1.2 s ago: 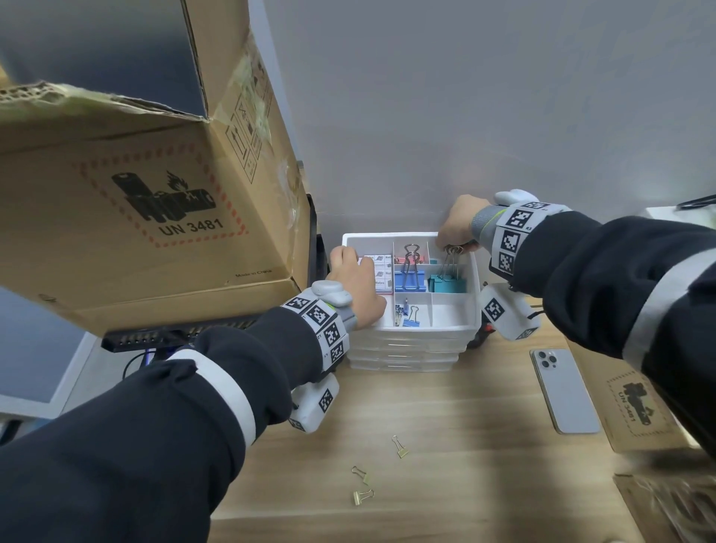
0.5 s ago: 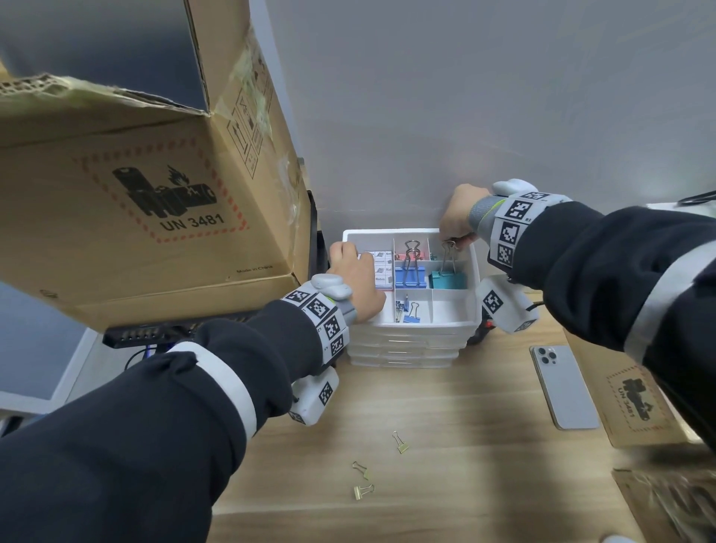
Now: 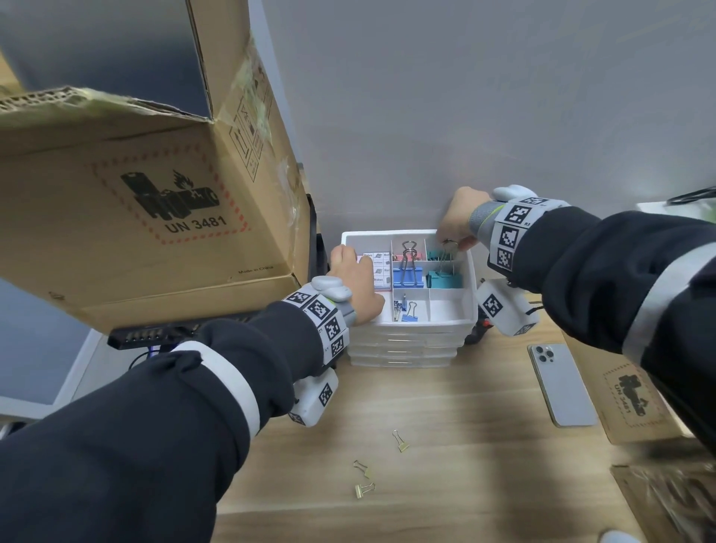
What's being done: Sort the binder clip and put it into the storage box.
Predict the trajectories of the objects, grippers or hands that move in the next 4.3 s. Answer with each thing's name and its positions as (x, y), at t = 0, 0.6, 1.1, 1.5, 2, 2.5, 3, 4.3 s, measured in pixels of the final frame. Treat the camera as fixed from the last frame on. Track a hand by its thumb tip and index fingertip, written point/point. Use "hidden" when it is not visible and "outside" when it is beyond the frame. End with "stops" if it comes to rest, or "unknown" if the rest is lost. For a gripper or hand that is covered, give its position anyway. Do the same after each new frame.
left hand: (369, 290)/(363, 279) (370, 359)/(364, 358) (350, 465)/(359, 460) (369, 465)/(372, 463) (337, 465)/(345, 466) (355, 477)/(351, 472) (412, 442)/(397, 443) (369, 311)/(361, 301)
right hand: (453, 237)/(451, 242) (412, 310)/(404, 312) (393, 447)/(401, 438) (400, 451)/(401, 451) (369, 485)/(363, 477) (370, 457)/(364, 466) (394, 422)/(400, 435) (458, 287)/(447, 287)

